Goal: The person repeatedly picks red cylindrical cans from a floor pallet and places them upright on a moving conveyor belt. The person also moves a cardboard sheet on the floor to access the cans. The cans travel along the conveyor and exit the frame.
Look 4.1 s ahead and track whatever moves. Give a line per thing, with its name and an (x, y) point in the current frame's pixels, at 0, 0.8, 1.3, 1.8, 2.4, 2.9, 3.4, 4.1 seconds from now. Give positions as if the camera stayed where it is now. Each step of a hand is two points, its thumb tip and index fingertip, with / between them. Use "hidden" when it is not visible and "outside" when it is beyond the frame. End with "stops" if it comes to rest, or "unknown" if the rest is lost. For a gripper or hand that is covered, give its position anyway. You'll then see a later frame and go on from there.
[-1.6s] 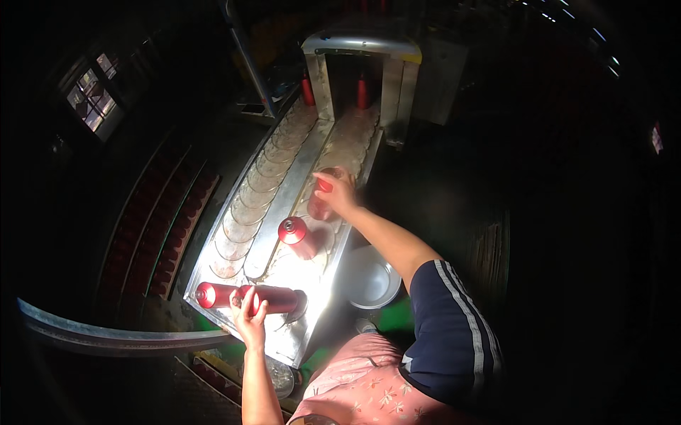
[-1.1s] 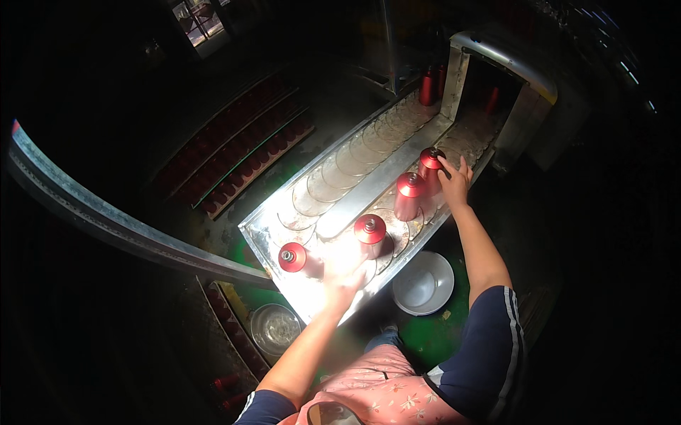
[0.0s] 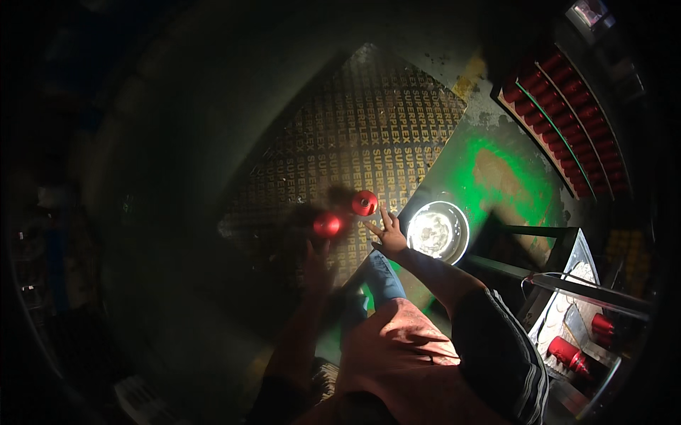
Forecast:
red metal can: (328, 225) (369, 258) (455, 234) (488, 215) (538, 286) (569, 353) (571, 360) (573, 375)
red metal can: (364, 203) (444, 221) (543, 259) (551, 261) (546, 337) (538, 396) (558, 402) (581, 377)
left hand: (339, 262)/(327, 240) (344, 251)/(340, 230) (462, 245)/(480, 241) (483, 226)/(500, 232) (551, 280)/(545, 271) (591, 338)/(590, 326) (564, 370)/(573, 366) (478, 397)/(477, 390)
right hand: (375, 243)/(364, 222) (470, 226)/(476, 213) (536, 273)/(531, 262) (548, 278)/(540, 261) (548, 348)/(549, 330) (532, 408)/(536, 397) (555, 413)/(556, 410) (573, 386)/(578, 384)

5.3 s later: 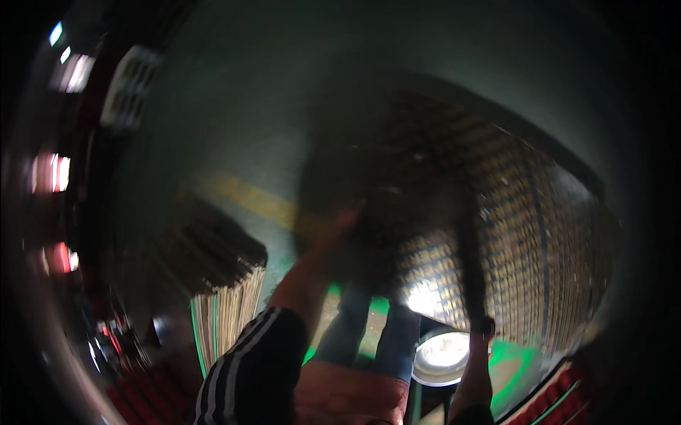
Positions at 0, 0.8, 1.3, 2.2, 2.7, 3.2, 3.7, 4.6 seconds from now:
dark sheet with SUPERPLEX print: (484, 223) (255, 247) (113, 303) (181, 303) (182, 294) (184, 290) (187, 271) hidden
left hand: (364, 202)/(364, 200) (199, 235)/(216, 247) (135, 341)/(146, 346) (221, 328)/(234, 333) (226, 333)/(243, 338) (227, 331)/(242, 330) (221, 302)/(229, 304) (372, 203)/(390, 191)
right hand: (490, 321)/(485, 318) (441, 217)/(440, 212) (257, 270)/(264, 261) (211, 207)/(225, 206) (222, 214)/(228, 212) (227, 217)/(232, 203) (298, 240)/(304, 228) (406, 232)/(427, 221)

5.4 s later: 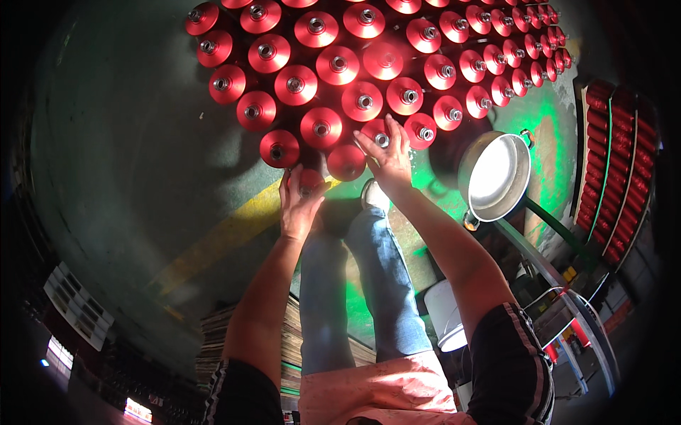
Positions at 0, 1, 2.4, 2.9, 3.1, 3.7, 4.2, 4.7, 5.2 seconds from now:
red metal can: (311, 181) (464, 384) (510, 382) (510, 395) (513, 390) (524, 393) (522, 379) (510, 396) (510, 396)
red metal can: (377, 138) (494, 390) (483, 385) (480, 378) (480, 378) (520, 358) (519, 350) stops
left hand: (320, 198)/(328, 184) (423, 373)/(458, 365) (505, 369)/(497, 374) (512, 378)/(506, 381) (512, 373)/(505, 377) (534, 376)/(539, 369) (514, 367)/(519, 367) (498, 387)/(500, 384) (456, 408)/(457, 403)
right hand: (371, 156)/(356, 134) (475, 403)/(504, 397) (480, 394)/(493, 391) (484, 389)/(491, 387) (485, 389)/(491, 387) (523, 373)/(526, 376) (511, 366)/(515, 367) (454, 375)/(456, 370) (465, 380)/(469, 375)

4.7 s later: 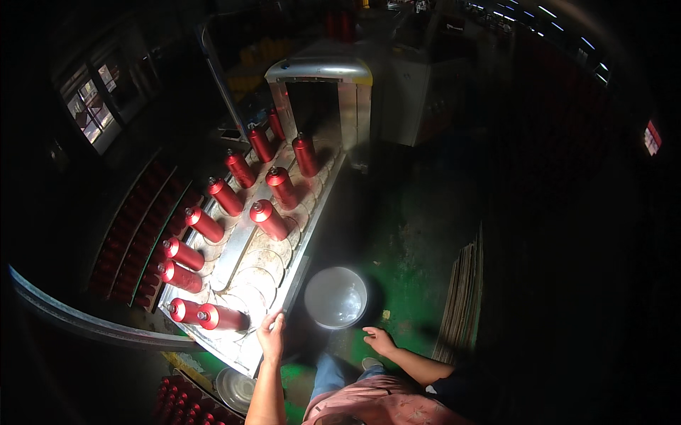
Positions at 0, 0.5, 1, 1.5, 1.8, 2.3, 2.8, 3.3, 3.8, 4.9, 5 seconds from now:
red metal can: hidden hidden outside outside outside outside outside (193, 421) (179, 407) (183, 241) (207, 236)
red metal can: hidden hidden outside outside outside outside (236, 417) (193, 392) (196, 387) (414, 327) (424, 309)
left hand: (279, 313)/(277, 305) outside outside outside outside outside outside outside/(187, 419) (179, 414)/(180, 407) (146, 238)/(143, 228) (178, 230)/(170, 217)
right hand: (359, 336)/(359, 327) (311, 382)/(303, 378) outside outside outside outside (214, 414)/(216, 403) (179, 410)/(175, 414) (175, 416)/(169, 416) (425, 335)/(403, 329) (436, 314)/(420, 308)

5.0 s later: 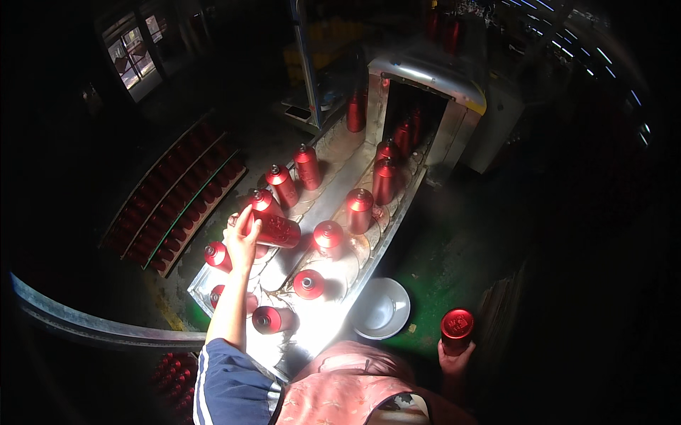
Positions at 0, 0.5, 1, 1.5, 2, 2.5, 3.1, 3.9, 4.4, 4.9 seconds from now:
red metal can: (271, 229) (285, 238) (297, 250) (267, 214) (257, 220) (233, 236) (233, 236) hidden hidden hidden
red metal can: (456, 331) (364, 146) (317, 170) (279, 198) (279, 198) (279, 198) (279, 198) hidden hidden hidden
red metal can: outside outside outside outside outside outside outside (234, 419) (231, 419) outside
left hand: (259, 224)/(250, 207) (298, 233)/(293, 217) (309, 236)/(306, 220) (281, 197)/(271, 182) (258, 222)/(250, 206) (241, 413)/(238, 407) outside outside outside outside
right hand: (476, 338)/(462, 330) (374, 131)/(376, 113) (305, 160)/(301, 148) (367, 201)/(361, 192) (339, 223)/(340, 213) (360, 260)/(366, 247) (279, 419)/(273, 415) (250, 420)/(237, 419) (245, 418)/(235, 416) (211, 417)/(210, 405)

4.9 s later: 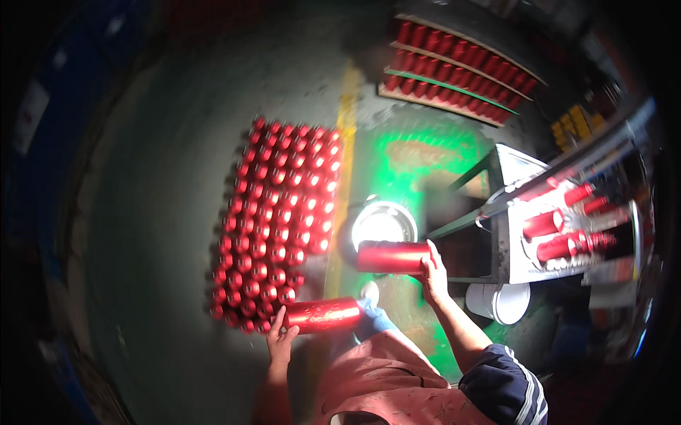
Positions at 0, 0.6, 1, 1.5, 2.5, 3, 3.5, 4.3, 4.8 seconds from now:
red metal can: (321, 316) (369, 202) (368, 184) (408, 208) (573, 185) (581, 175) (605, 209) (605, 252) (608, 255)
red metal can: (394, 257) (451, 193) (462, 190) (532, 266) (575, 330) (598, 198) (568, 219) stops
left hand: (296, 327)/(283, 307) (366, 213)/(384, 206) (374, 199)/(394, 198) (405, 214)/(422, 214) (575, 178)/(578, 168) (576, 165)/(577, 150) (603, 199)/(603, 184) (604, 262)/(608, 256) (569, 296)/(565, 293)
right hand: (421, 257)/(422, 241) (453, 212)/(435, 202) (467, 209)/(445, 197) (530, 264)/(522, 248) (578, 335)/(578, 324) (588, 196)/(594, 189) (593, 235)/(595, 234) (595, 263)/(596, 261) (537, 323)/(535, 320)

